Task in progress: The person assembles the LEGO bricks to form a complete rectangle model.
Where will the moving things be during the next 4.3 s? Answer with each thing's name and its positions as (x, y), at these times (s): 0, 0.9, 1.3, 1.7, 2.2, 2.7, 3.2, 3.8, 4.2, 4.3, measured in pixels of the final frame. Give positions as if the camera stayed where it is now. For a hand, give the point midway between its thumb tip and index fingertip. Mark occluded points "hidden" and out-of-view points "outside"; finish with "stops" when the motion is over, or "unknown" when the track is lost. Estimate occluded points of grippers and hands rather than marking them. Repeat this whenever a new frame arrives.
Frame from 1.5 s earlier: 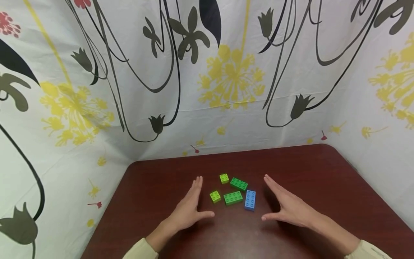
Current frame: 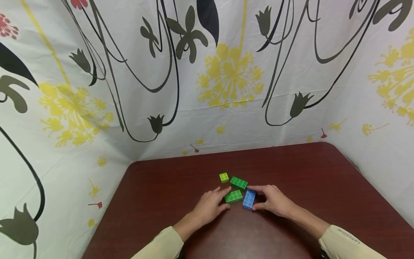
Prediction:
light green 2x4 LEGO brick: (234, 196) (233, 195) (231, 192) (228, 195) (226, 201) (225, 211) (226, 214) stops
blue 2x4 LEGO brick: (249, 199) (245, 202) (246, 202) (249, 202) (250, 204) (247, 211) stops
left hand: (235, 197) (234, 194) (232, 192) (229, 194) (228, 200) (227, 210) (228, 214) stops
right hand: (253, 197) (250, 198) (251, 198) (254, 199) (256, 202) (253, 209) (251, 211) stops

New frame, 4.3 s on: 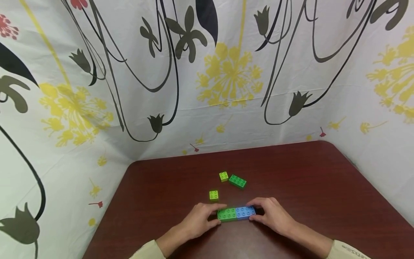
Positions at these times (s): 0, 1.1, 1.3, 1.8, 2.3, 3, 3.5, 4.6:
dark green 2x4 LEGO brick: (237, 181) (237, 181) (237, 181) (237, 181) (237, 181) (237, 181) (238, 182) (237, 200)
right hand: (250, 211) (249, 210) (250, 202) (249, 183) (245, 180) (243, 182) (245, 183) (246, 199)

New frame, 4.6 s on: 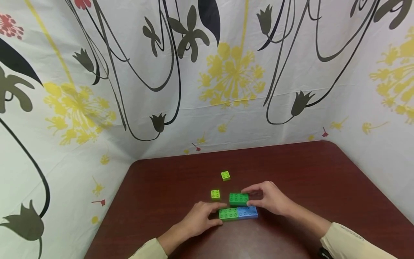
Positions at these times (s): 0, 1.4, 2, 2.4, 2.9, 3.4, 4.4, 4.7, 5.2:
dark green 2x4 LEGO brick: (239, 199) (238, 209) stops
left hand: (230, 214) (229, 214) (229, 214) (230, 213) (230, 214) (231, 212) (238, 209) stops
right hand: (248, 199) (247, 208) stops

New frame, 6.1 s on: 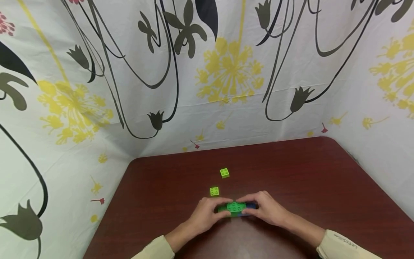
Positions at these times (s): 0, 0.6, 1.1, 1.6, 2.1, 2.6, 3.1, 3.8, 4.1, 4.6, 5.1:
lime 2x2 LEGO brick: (214, 191) (214, 191) (214, 191) (214, 191) (214, 191) (214, 191) (215, 193) (216, 195) (219, 200) (221, 207) (222, 208)
left hand: (237, 207) (237, 208) (236, 207) (224, 191) (218, 188) (219, 190) (219, 192) (220, 195) (224, 201) (226, 208) (227, 208)

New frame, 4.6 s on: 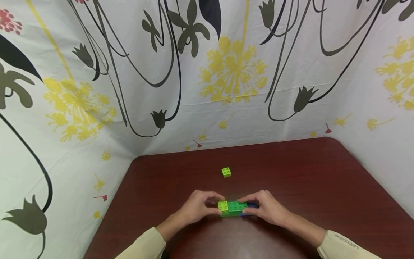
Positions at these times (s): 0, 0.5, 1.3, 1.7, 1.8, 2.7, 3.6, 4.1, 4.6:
right hand: (243, 207) (243, 206) (243, 206) (242, 207) (242, 207) (242, 207) (240, 205) (236, 179) (232, 174)

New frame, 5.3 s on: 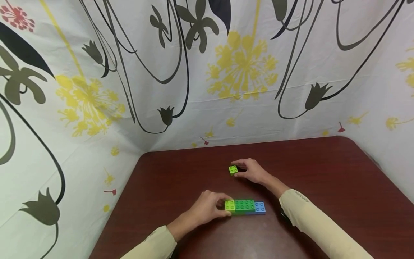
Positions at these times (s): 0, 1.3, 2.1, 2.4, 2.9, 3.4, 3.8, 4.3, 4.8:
lime 2x2 LEGO brick: (233, 170) (234, 174) (252, 184) (259, 191) (261, 202) stops
right hand: (236, 169) (238, 174) (255, 183) (262, 190) (263, 203) (261, 206) stops

